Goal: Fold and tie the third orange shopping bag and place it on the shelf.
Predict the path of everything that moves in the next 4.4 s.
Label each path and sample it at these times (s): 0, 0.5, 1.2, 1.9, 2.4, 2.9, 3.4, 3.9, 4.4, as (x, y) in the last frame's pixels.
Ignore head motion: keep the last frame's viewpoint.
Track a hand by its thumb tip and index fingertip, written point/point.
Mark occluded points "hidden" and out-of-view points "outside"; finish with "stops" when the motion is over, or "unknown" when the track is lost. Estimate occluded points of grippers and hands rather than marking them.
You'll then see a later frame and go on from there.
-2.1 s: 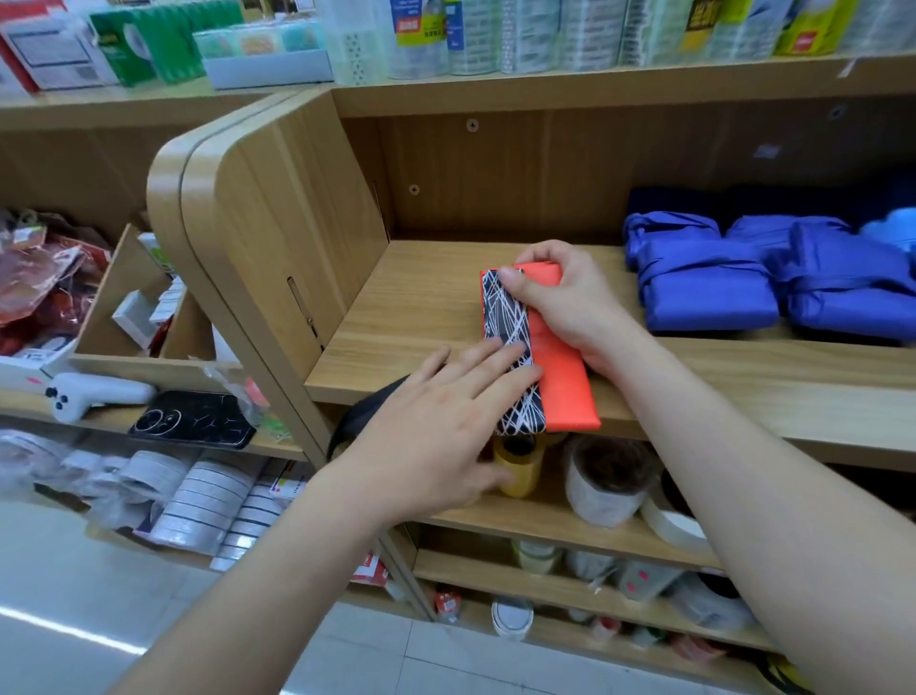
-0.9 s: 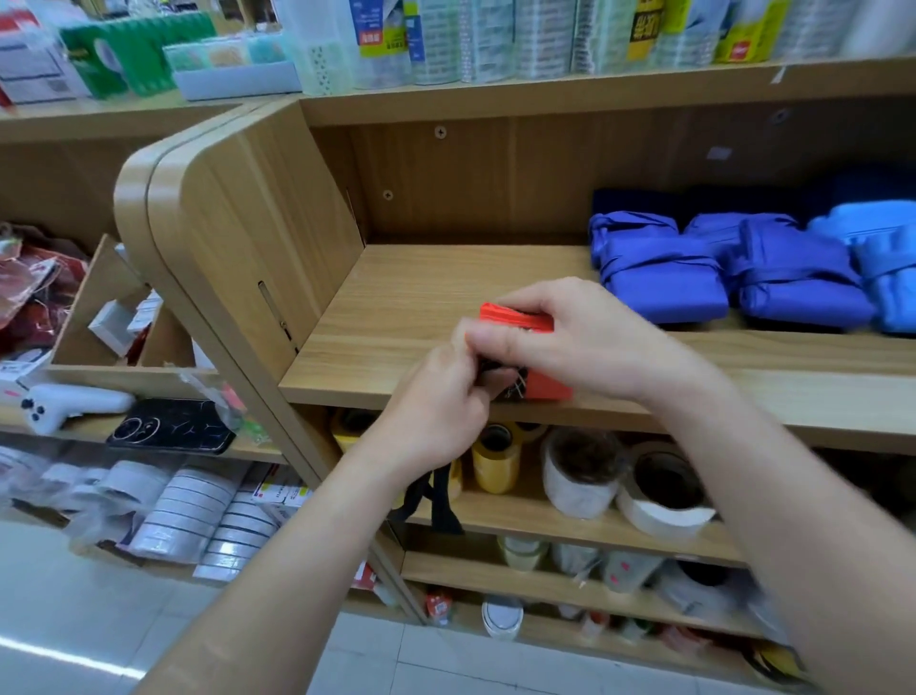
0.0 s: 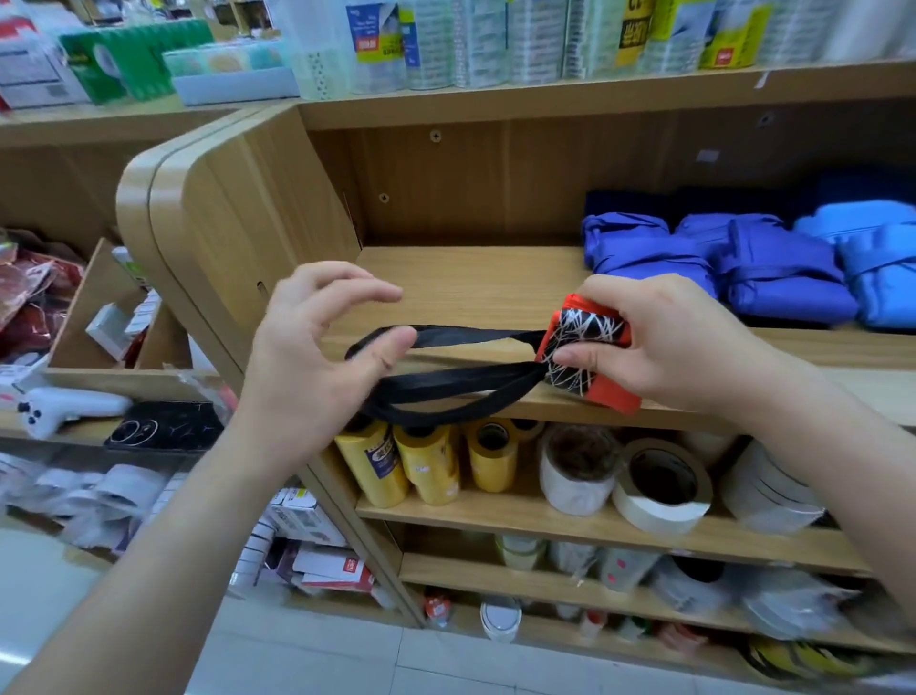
orange shopping bag with black patterned band: (591, 353) (618, 349) (565, 376) (626, 411) (590, 379) (611, 389) (658, 399) (625, 415) (602, 305)
left hand: (413, 331)/(403, 291) (447, 439)/(436, 442) (440, 235)/(499, 195) (455, 297)/(452, 309) (425, 178)/(499, 171) (446, 322)/(475, 259) (493, 262)/(468, 305) (463, 191)/(539, 214) (440, 143)/(603, 170)
right hand: (557, 355)/(575, 320) (579, 346)/(600, 333) (512, 358)/(487, 348) (560, 399)/(538, 407) (552, 377)/(494, 256) (548, 347)/(522, 334) (589, 356)/(548, 340) (601, 396)/(559, 269) (579, 313)/(554, 264)

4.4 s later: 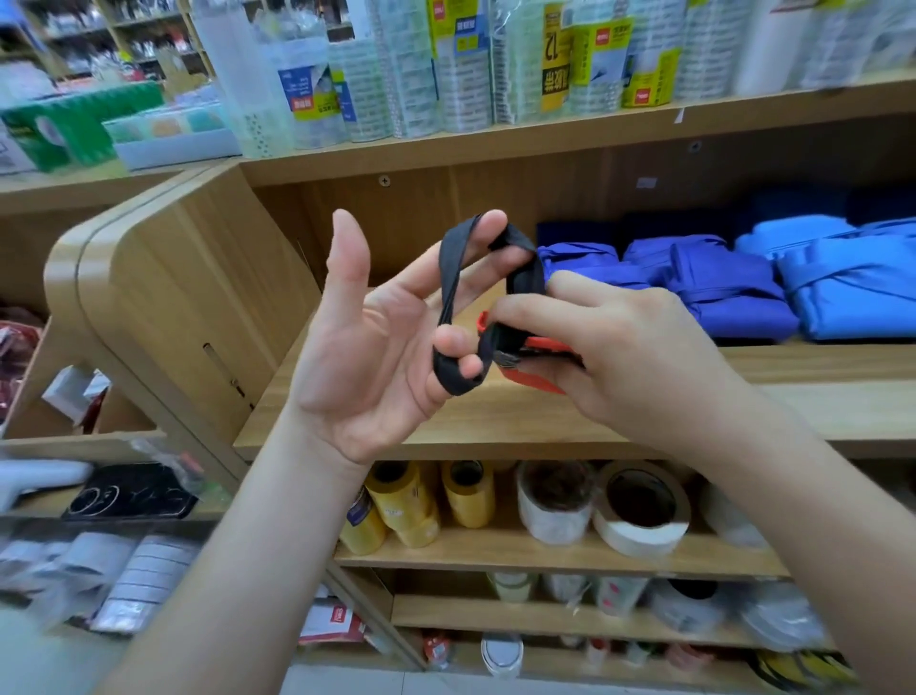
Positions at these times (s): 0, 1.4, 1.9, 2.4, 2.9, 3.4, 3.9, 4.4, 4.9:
orange shopping bag with black patterned band: (532, 353) (543, 386) (553, 408) (586, 373) (575, 369) (584, 331) (582, 322) (528, 363) (656, 417)
left hand: (351, 213)/(516, 225) (496, 300)/(543, 280) (520, 351)/(512, 354) (569, 381)/(554, 344) (576, 409)/(522, 383) (568, 358)/(530, 350) (561, 370)/(543, 369) (528, 368)/(476, 319) (647, 457)/(631, 389)
right hand: (517, 358)/(488, 312) (563, 358)/(490, 330) (580, 395)/(581, 376) (594, 336)/(632, 315) (572, 330)/(597, 311) (584, 308)/(618, 279) (589, 318)/(634, 283) (553, 363)/(606, 273) (691, 427)/(701, 376)

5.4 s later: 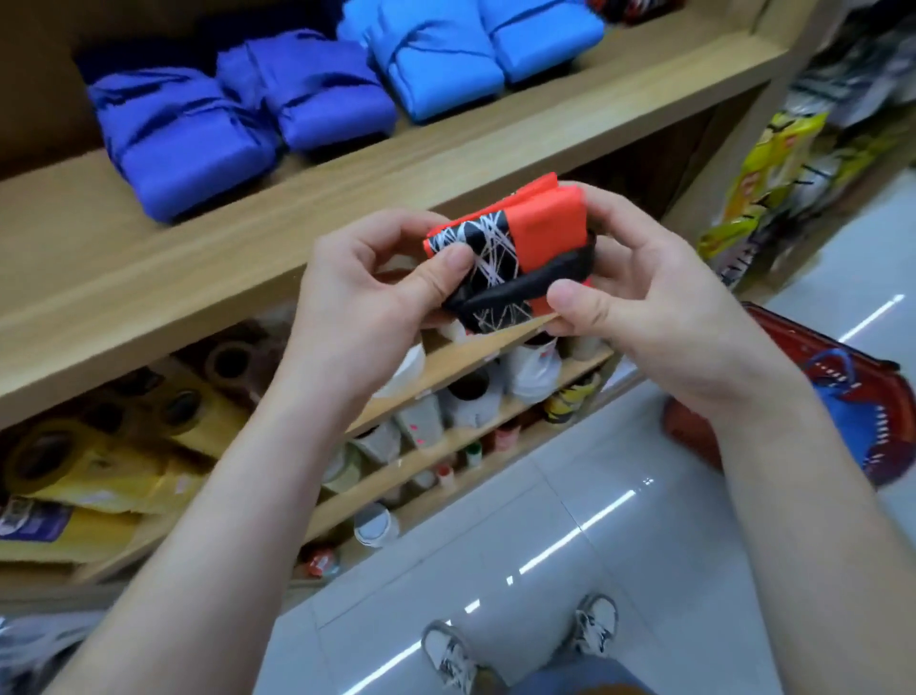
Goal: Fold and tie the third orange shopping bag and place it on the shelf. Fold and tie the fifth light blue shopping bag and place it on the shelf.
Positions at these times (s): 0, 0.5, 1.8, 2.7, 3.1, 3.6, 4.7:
orange shopping bag with black patterned band: (511, 254) (757, 214) (689, 8) (701, 28) hidden hidden hidden
light blue shopping bag: (850, 427) (850, 427) (850, 427) (850, 427) (850, 427) (850, 427) outside
left hand: (467, 254)/(466, 235) (738, 172)/(744, 177) outside (854, 262)/(869, 272) (830, 322)/(837, 332) (760, 391)/(764, 400) outside
right hand: (543, 289)/(538, 200) (863, 174)/(827, 177) (713, 43)/(715, 9) outside outside (871, 444)/(869, 434) outside

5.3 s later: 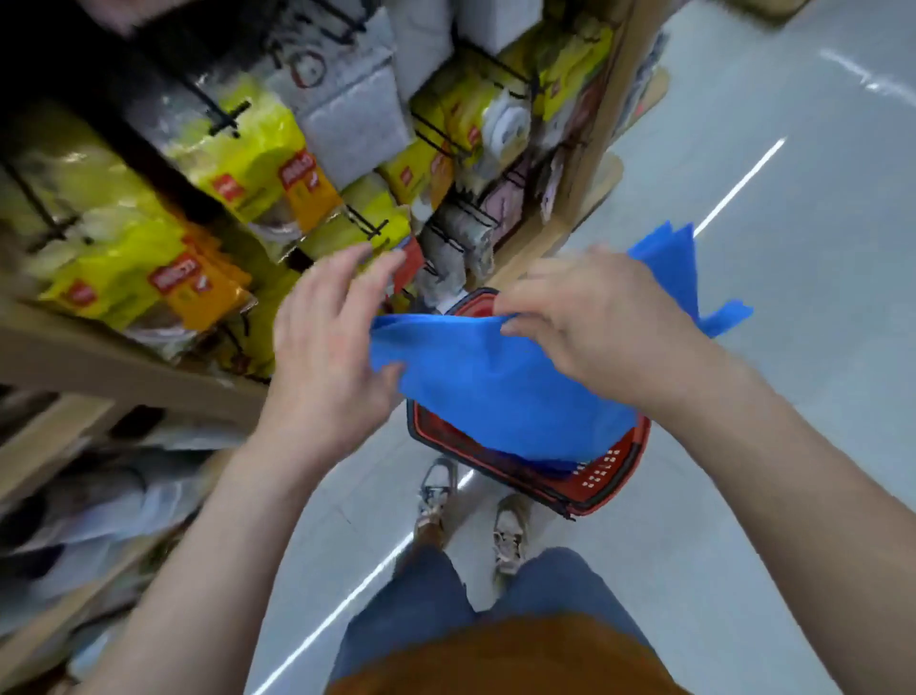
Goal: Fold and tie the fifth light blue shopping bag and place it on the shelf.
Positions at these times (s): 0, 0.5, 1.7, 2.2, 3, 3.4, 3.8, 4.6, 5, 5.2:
light blue shopping bag: (530, 380) (20, 666) outside hidden hidden hidden hidden hidden hidden hidden
left hand: (407, 366)/(400, 267) outside unknown
right hand: (510, 319)/(512, 322) (79, 533)/(14, 513) unknown

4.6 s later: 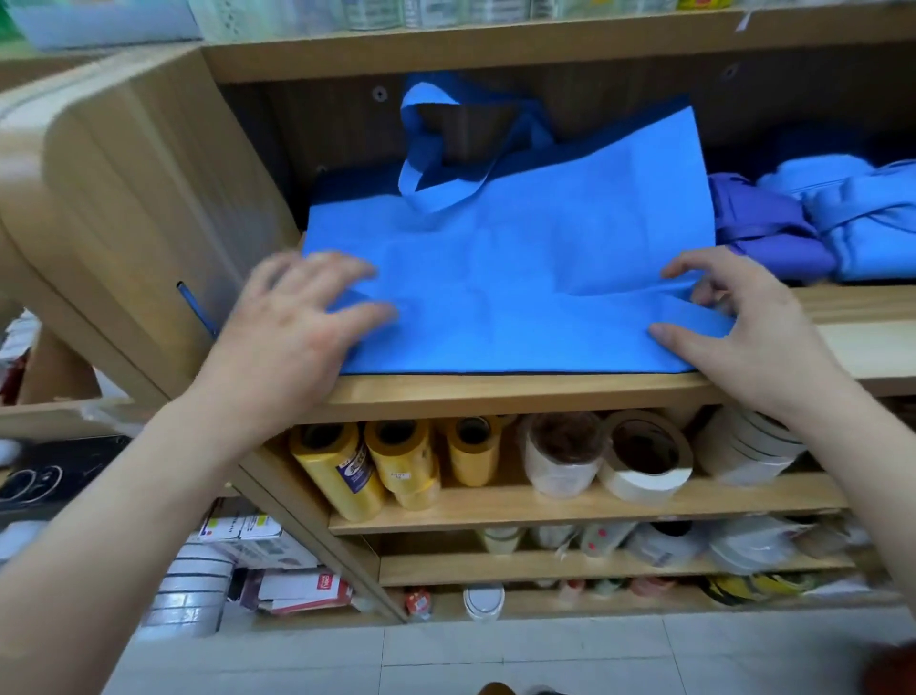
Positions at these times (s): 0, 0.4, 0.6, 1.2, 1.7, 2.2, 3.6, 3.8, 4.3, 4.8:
light blue shopping bag: (508, 265) (507, 270) (508, 281) (524, 317) (517, 320) (531, 323) (565, 371) (493, 372) (506, 388) (480, 344)
left hand: (360, 338)/(383, 308) (393, 415)/(396, 312) (333, 407)/(384, 334) (326, 330)/(306, 310) (416, 455)/(420, 344) (343, 371)/(361, 379) (527, 368)/(566, 353) (453, 315)/(488, 307) (342, 302)/(406, 296) (441, 360)/(453, 355)
right hand: (651, 329)/(657, 280) (659, 408)/(630, 327) (682, 408)/(651, 333) (716, 303)/(733, 288) (696, 326)/(697, 286) (722, 355)/(706, 361) (583, 222)/(556, 145) (531, 182)/(496, 31) (574, 346)/(484, 354) (494, 347)/(473, 324)

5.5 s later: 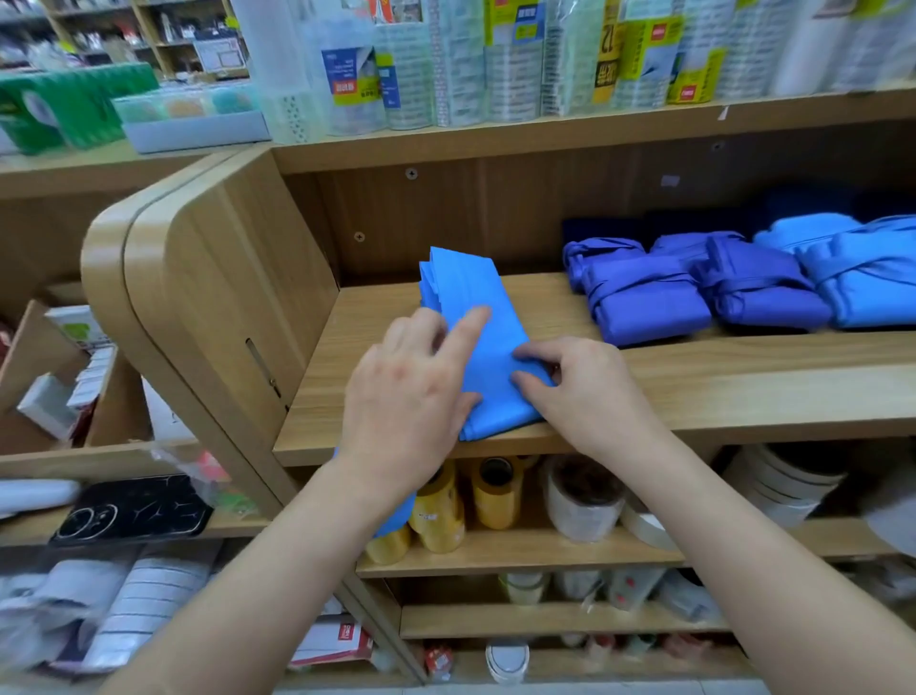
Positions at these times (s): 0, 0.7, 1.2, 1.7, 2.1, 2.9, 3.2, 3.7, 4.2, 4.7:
light blue shopping bag: (484, 348) (501, 397) (496, 343) (503, 342) (513, 346) (587, 358) (607, 358) (622, 357) (591, 351) (569, 365)
left hand: (474, 399)/(470, 315) (461, 513)/(493, 395) (491, 341)/(459, 334) (500, 350)/(486, 317) (498, 344)/(481, 320) (402, 347)/(417, 324) (480, 365)/(485, 343) (448, 456)/(424, 457) (416, 247)/(486, 217) (450, 193)/(529, 194)
right hand: (516, 365)/(513, 336) (459, 341)/(482, 307) (517, 272)/(497, 291) (540, 282)/(532, 292) (501, 276)/(489, 285) (557, 367)/(572, 328) (570, 364)/(589, 328) (584, 361)/(603, 336) (567, 355)/(513, 272) (547, 356)/(526, 348)

